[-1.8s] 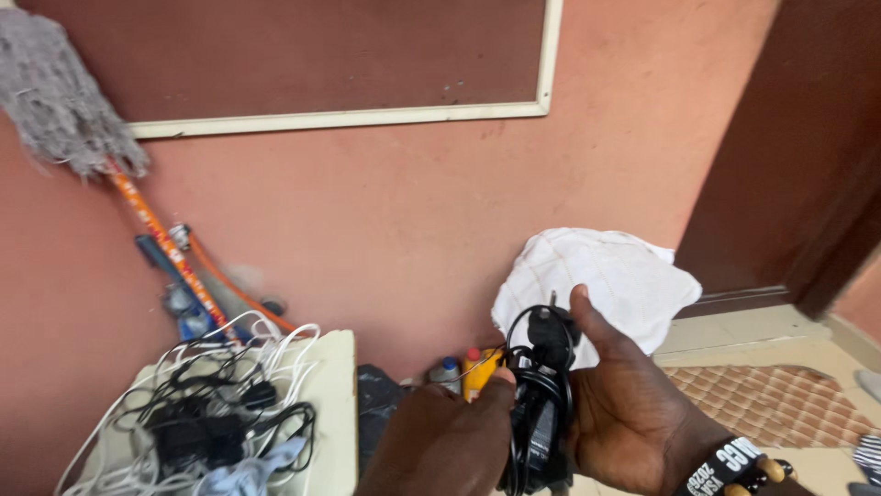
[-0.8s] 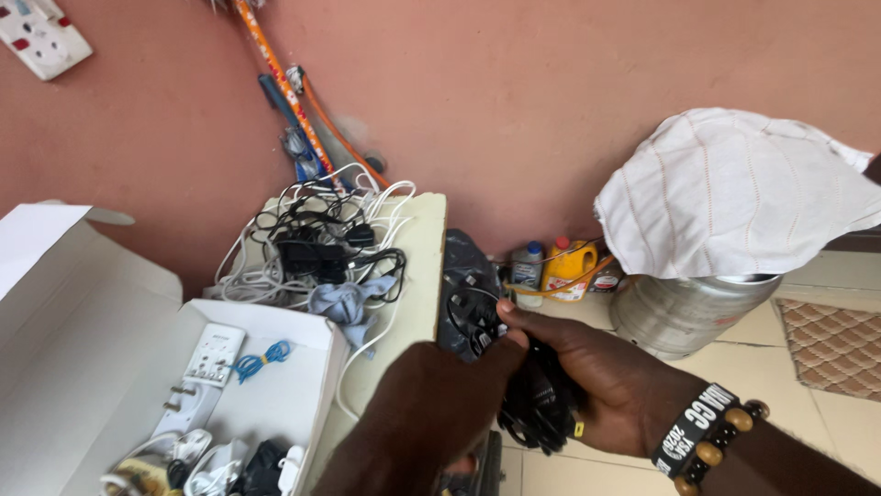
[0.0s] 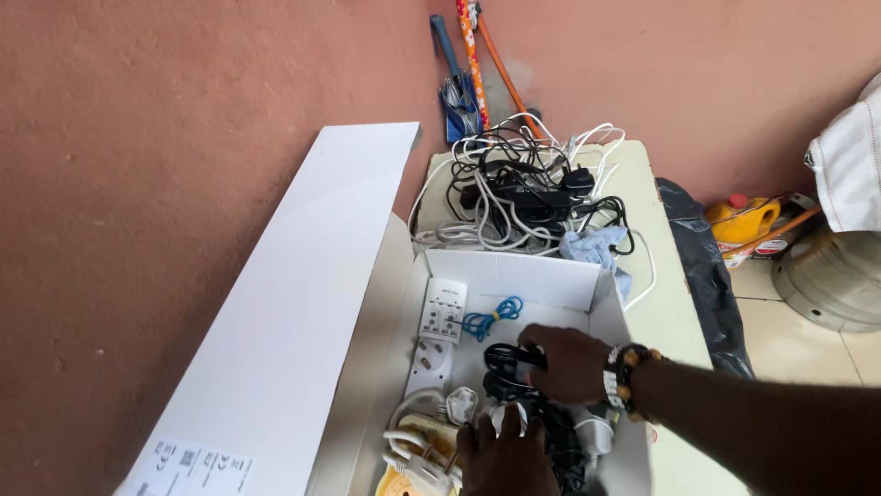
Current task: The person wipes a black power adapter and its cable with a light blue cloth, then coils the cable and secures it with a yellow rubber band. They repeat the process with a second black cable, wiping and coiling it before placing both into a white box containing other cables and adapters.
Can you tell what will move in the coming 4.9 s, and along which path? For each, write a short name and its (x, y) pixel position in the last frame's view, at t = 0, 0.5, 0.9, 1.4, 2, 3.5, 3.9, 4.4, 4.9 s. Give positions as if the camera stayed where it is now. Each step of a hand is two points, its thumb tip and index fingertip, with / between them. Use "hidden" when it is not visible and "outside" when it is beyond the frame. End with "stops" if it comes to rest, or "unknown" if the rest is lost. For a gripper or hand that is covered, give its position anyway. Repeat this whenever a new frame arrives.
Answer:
black power adapter with coiled cable: (530, 386) (539, 383) (504, 388) (517, 376) (517, 376) hidden hidden hidden hidden
black HDMI cable: (603, 218) (603, 218) (603, 218) (603, 218) (603, 218) (747, 164) (742, 250) (636, 210) outside
left hand: (542, 455)/(528, 422) (550, 467)/(520, 415) (536, 456)/(517, 433) (536, 440)/(518, 426) (593, 319)/(571, 316) (724, 131)/(705, 164) (573, 193)/(579, 198) (655, 255)/(634, 269) outside
right hand: (526, 381)/(523, 341) (549, 409)/(529, 361) (517, 434)/(511, 393) (579, 383)/(594, 357) (641, 337)/(634, 347) (780, 162)/(762, 194) outside outside outside

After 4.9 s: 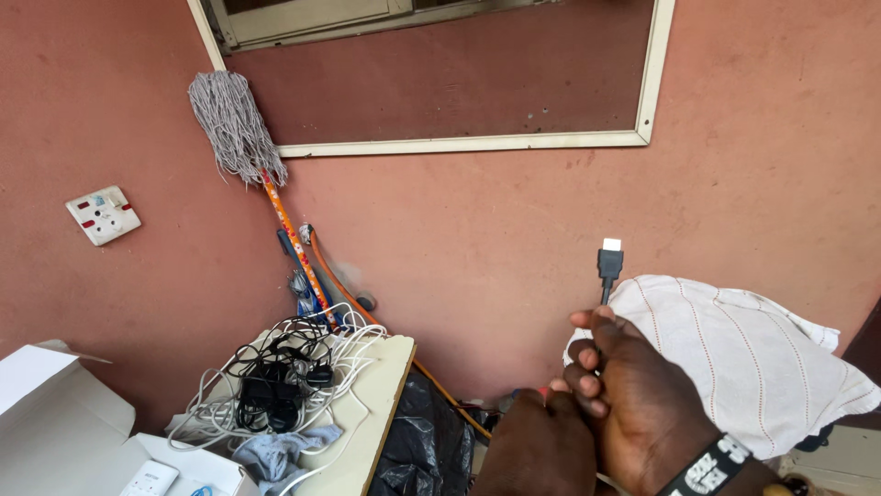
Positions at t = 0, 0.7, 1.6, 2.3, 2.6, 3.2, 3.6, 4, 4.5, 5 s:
black HDMI cable: (603, 310) (540, 363) (513, 369) (425, 454) (402, 443) (409, 435) (409, 441) (460, 432) outside outside
light blue cloth: (282, 453) (282, 453) (282, 453) (282, 453) (282, 453) (282, 453) (297, 414) (430, 442) (493, 490) (509, 447)
left hand: (555, 385)/(543, 404) (532, 401)/(534, 407) (459, 384)/(470, 397) (368, 460)/(367, 477) (287, 463)/(291, 455) (300, 458)/(294, 453) (318, 404)/(310, 402) (450, 335)/(450, 344) (490, 360)/(506, 362) (522, 339)/(525, 348)
right hand: (600, 328)/(581, 331) (537, 325)/(527, 324) (622, 330)/(609, 312) (433, 405)/(430, 419) (408, 407)/(396, 433) (405, 412)/(394, 440) (402, 404)/(390, 433) (454, 357)/(434, 384) (516, 379)/(505, 404) (529, 359)/(508, 373)

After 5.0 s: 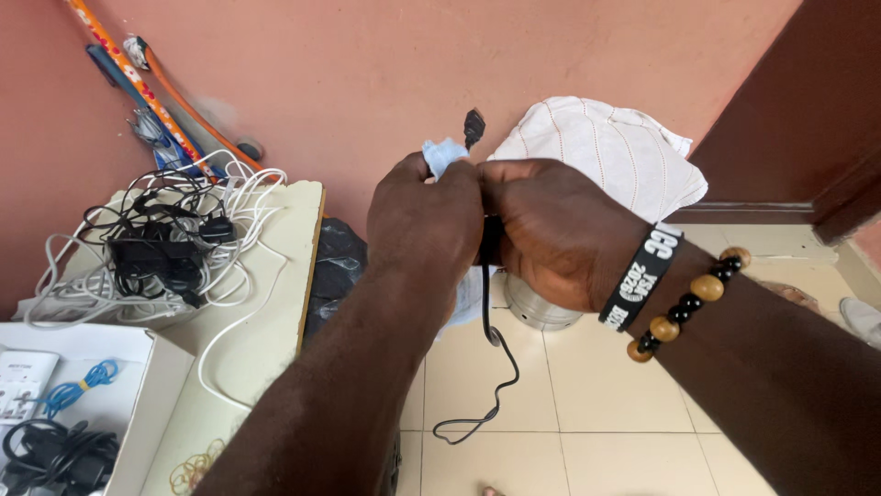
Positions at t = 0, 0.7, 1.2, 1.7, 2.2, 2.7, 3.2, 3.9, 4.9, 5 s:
black HDMI cable: (489, 310) (393, 263) (373, 245) (370, 217) (404, 202) (368, 195) (371, 335) (400, 109) (477, 155) (477, 152)
light blue cloth: (461, 262) (352, 217) (334, 250) (374, 260) (419, 262) (367, 189) (294, 222) (296, 306) (422, 318) (412, 332)
left hand: (467, 155)/(464, 174) (379, 99)/(401, 105) (296, 101)/(333, 131) (312, 111)/(354, 121) (349, 123)/(378, 115) (320, 38)/(358, 53) (306, 57)/(334, 102) (368, 152)/(379, 226) (449, 173)/(457, 226) (441, 155)/(463, 216)
right hand: (471, 181)/(447, 200) (403, 122)/(385, 121) (311, 191)/(332, 166) (383, 232)/(407, 244) (431, 226)/(444, 221) (397, 227)/(401, 225) (287, 202)/(287, 241) (439, 96)/(401, 108) (497, 138)/(449, 161) (431, 137)/(383, 167)

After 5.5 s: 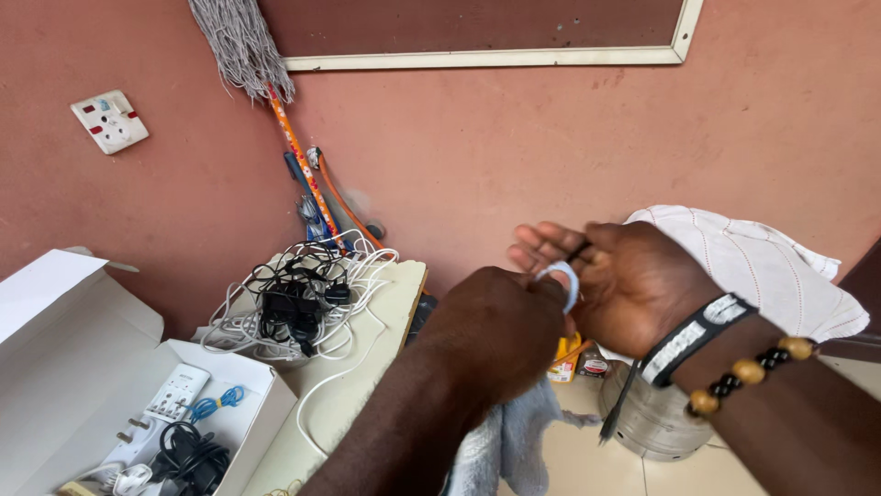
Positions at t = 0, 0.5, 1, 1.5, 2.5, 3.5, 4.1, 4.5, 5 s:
black HDMI cable: (575, 254) (552, 244) (502, 257) (425, 463) (611, 283) (572, 277) (473, 277) (462, 215) (552, 197)
light blue cloth: (512, 427) (512, 436) (484, 444) (491, 442) (515, 450) (528, 422) (474, 352) (481, 267) (457, 371)
left hand: (556, 286)/(551, 342) (529, 295)/(529, 356) (481, 301)/(474, 361) (493, 297)/(491, 365) (599, 295)/(578, 348) (521, 314)/(499, 329) (400, 245)/(400, 255) (448, 239)/(475, 251) (422, 207)/(428, 270)
right hand: (582, 218)/(531, 231) (564, 250)/(529, 248) (524, 228)/(485, 244) (511, 266)/(479, 283) (628, 253)/(609, 255) (606, 251)/(587, 238) (551, 229)/(519, 239) (459, 243)/(443, 261) (530, 195)/(520, 227)

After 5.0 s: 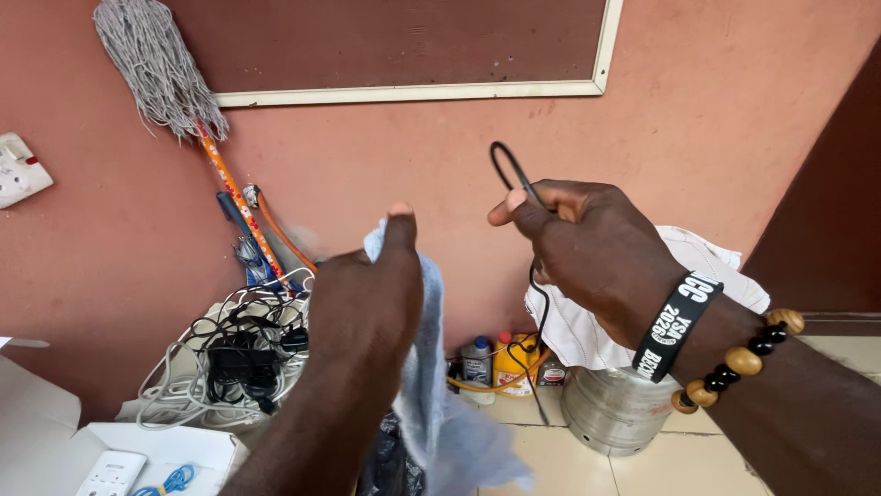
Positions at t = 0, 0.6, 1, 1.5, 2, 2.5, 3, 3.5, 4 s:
black HDMI cable: (526, 200) (600, 203) (568, 216) (519, 236) (516, 221) (554, 178) (534, 194) (605, 290) (590, 306)
light blue cloth: (434, 386) (497, 336) (457, 384) (290, 320) (264, 405) stops
left hand: (403, 221)/(411, 283) (556, 169)/(550, 203) (567, 230)/(553, 262) (340, 234)/(265, 232) (444, 286)/(454, 310) (447, 238)/(452, 263) (403, 95)/(432, 92) (636, 309)/(620, 338) (580, 282)/(593, 327)
right hand: (507, 199)/(497, 231) (556, 311)/(546, 301) (532, 268)/(527, 306) (499, 238)/(490, 274) (512, 193)/(492, 211) (585, 187)/(579, 227) (540, 324)/(575, 352) (595, 212)/(593, 242) (572, 259)/(558, 300)

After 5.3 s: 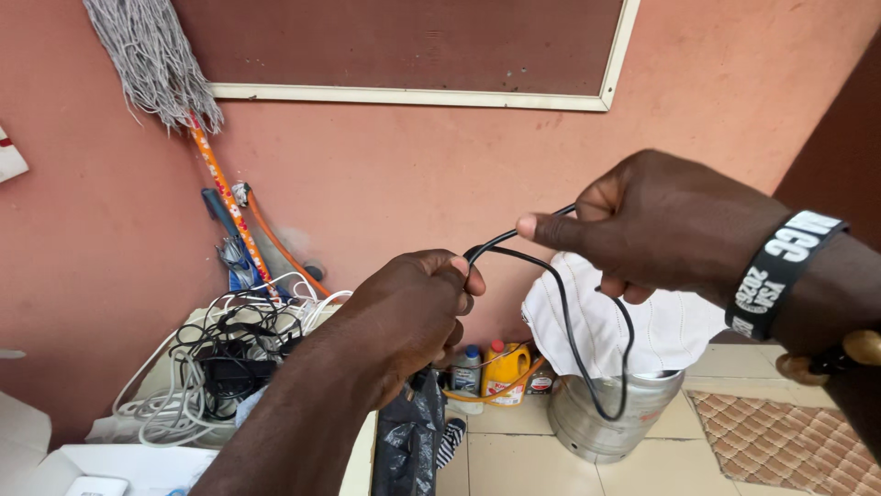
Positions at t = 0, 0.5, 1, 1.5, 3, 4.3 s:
black HDMI cable: (544, 276) (537, 259) (527, 312) (527, 270) (595, 309) (756, 292)
left hand: (462, 266)/(482, 294) (488, 231)/(492, 256) (499, 209)/(526, 263) (485, 159)/(496, 215) (605, 308)/(596, 317) (644, 220)/(676, 295)
right hand: (523, 233)/(612, 273) (531, 278)/(529, 301) (527, 255)/(525, 296) (517, 278)/(514, 328) (606, 202)/(600, 229) (803, 152)/(776, 200)

